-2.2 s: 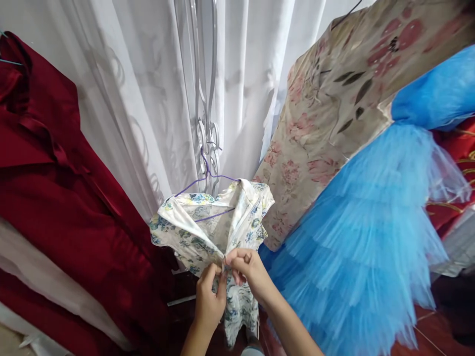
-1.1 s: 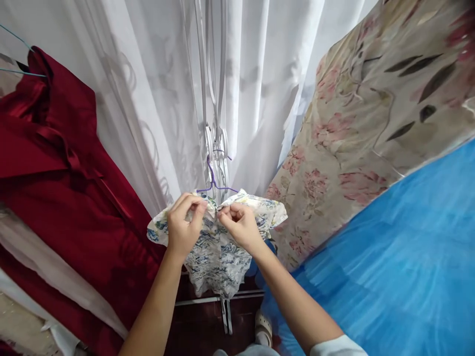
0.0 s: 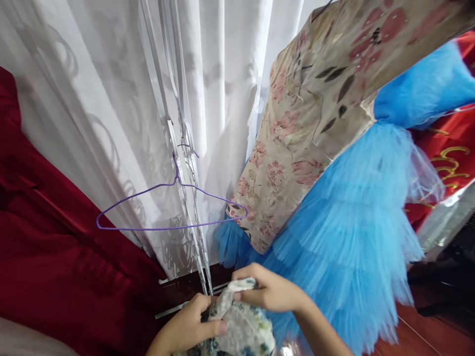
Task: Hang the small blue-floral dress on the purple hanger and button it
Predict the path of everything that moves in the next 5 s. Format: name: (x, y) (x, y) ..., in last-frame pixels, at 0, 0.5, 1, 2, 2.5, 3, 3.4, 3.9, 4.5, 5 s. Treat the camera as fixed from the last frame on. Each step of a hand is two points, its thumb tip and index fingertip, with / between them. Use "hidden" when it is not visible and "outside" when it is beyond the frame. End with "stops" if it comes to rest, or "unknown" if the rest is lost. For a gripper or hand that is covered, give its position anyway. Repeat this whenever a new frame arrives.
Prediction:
small blue-floral dress: (237, 326) (222, 264) (192, 246) (189, 279) (117, 334) (196, 260) (195, 257) (176, 263) (182, 266) (200, 252)
purple wire hanger: (177, 206) (177, 206) (179, 192) (133, 212) (144, 265) (195, 191) (190, 192) (183, 199) stops
left hand: (221, 321)/(221, 300) (186, 278)/(187, 281) (97, 231)/(108, 228) (132, 203)/(125, 219) (212, 215)/(217, 239) (121, 271)/(149, 247) (176, 281)/(175, 277) (160, 296)/(159, 289) (176, 297)/(155, 288) (212, 285)/(215, 291)
right hand: (235, 301)/(239, 305) (223, 185)/(221, 187) (213, 193)/(204, 193) (219, 229)/(205, 241) (225, 242)/(223, 254) (265, 198)/(256, 199) (253, 232)/(255, 231) (191, 267)/(194, 272) (199, 270)/(201, 284) (198, 208)/(201, 224)

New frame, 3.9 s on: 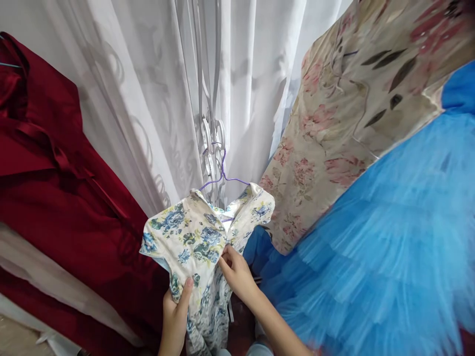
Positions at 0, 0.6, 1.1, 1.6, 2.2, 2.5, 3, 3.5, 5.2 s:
small blue-floral dress: (204, 252) (211, 255) (228, 244) (223, 252) (224, 248) (232, 291) (268, 299) (248, 243) (208, 282)
purple wire hanger: (223, 190) (223, 190) (223, 190) (223, 190) (223, 190) (223, 190) (223, 190) (223, 190) (185, 210)
left hand: (192, 278)/(189, 273) (205, 282)/(186, 271) (237, 276)/(240, 283) (218, 202)/(223, 199) (167, 230)/(169, 236) (229, 250)/(232, 257) (259, 294)/(257, 289) (208, 252)/(211, 247) (197, 188)/(201, 212)
right hand: (218, 257)/(220, 262) (227, 260)/(228, 273) (229, 202)/(232, 217) (224, 198)/(226, 207) (223, 235)/(228, 247) (228, 277)/(228, 265) (277, 256)/(285, 273) (255, 179)/(251, 191) (310, 291)/(262, 312)

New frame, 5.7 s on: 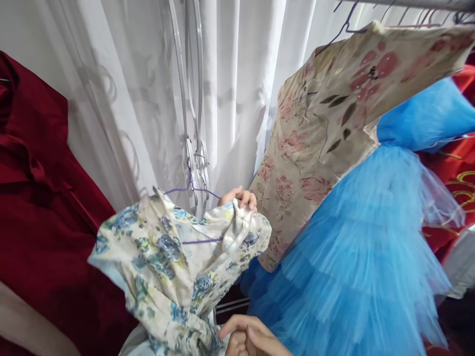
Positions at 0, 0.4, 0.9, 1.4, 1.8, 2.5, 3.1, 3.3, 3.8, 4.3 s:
small blue-floral dress: (178, 272) (190, 266) (185, 266) (195, 263) (203, 268) (198, 243) (225, 316) (241, 319) (250, 269) (208, 257)
right hand: (246, 321)/(224, 335) (219, 284)/(216, 286) (200, 274)/(202, 289) (204, 256)/(206, 273) (200, 216)/(198, 225) (199, 253)/(202, 266) (220, 302)/(221, 321) (240, 303)/(240, 317) (267, 202)/(270, 206) (217, 200)/(211, 202)

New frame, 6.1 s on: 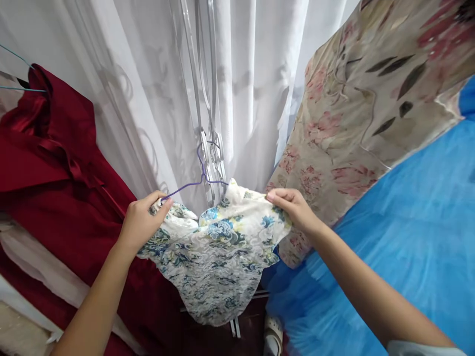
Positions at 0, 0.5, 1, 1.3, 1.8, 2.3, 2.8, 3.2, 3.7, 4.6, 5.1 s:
small blue-floral dress: (219, 252) (160, 335) (229, 268) (223, 271) (204, 257) (207, 259) (215, 247) (220, 252) (220, 256) (234, 266) (239, 317)
purple wire hanger: (204, 193) (148, 266) (243, 195) (218, 213) (220, 205) stops
left hand: (171, 203)/(169, 203) (175, 207)/(195, 220) unknown
right hand: (264, 199)/(270, 213) (214, 243)/(213, 233) (297, 216)/(292, 219) (279, 222)/(273, 221) (217, 269)/(219, 269) (213, 270)/(216, 277) (226, 275)/(227, 284) (227, 213)/(227, 222) (229, 217)/(230, 227) (239, 256)/(241, 260) (249, 295)/(259, 315)

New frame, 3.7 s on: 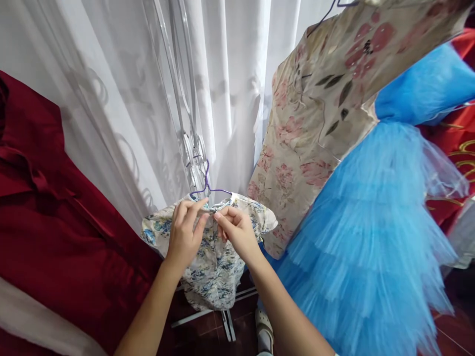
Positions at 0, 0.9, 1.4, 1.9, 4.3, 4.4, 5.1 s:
small blue-floral dress: (210, 252) (225, 264) (233, 311) (257, 277) (149, 301) (155, 299) (196, 288)
left hand: (204, 225)/(205, 214) (177, 252)/(182, 256) (238, 282)/(241, 285) unknown
right hand: (216, 214)/(218, 223) (229, 253)/(231, 256) (240, 288)/(251, 305) (275, 206)/(271, 207) (228, 336)/(223, 338) unknown

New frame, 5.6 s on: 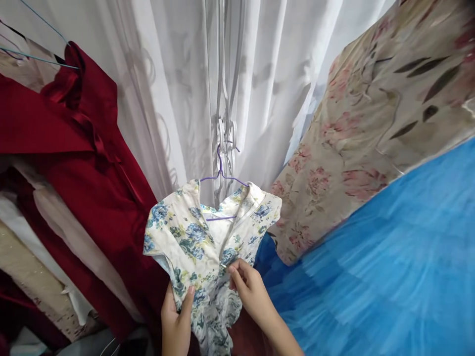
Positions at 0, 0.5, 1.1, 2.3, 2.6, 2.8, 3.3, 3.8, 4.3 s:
small blue-floral dress: (208, 257) (215, 256) (228, 235) (220, 215) (237, 247) (245, 267) (278, 300) (232, 244) (215, 229)
left hand: (192, 287)/(181, 271) (203, 294)/(184, 277) (235, 277)/(238, 277) unknown
right hand: (229, 267)/(232, 282) (229, 268)/(232, 285) (236, 247)/(232, 257) (219, 224)/(220, 236) (225, 255)/(226, 243) (234, 282)/(232, 290) (304, 262)/(308, 267) (257, 191)/(247, 183) (256, 196)/(249, 189)

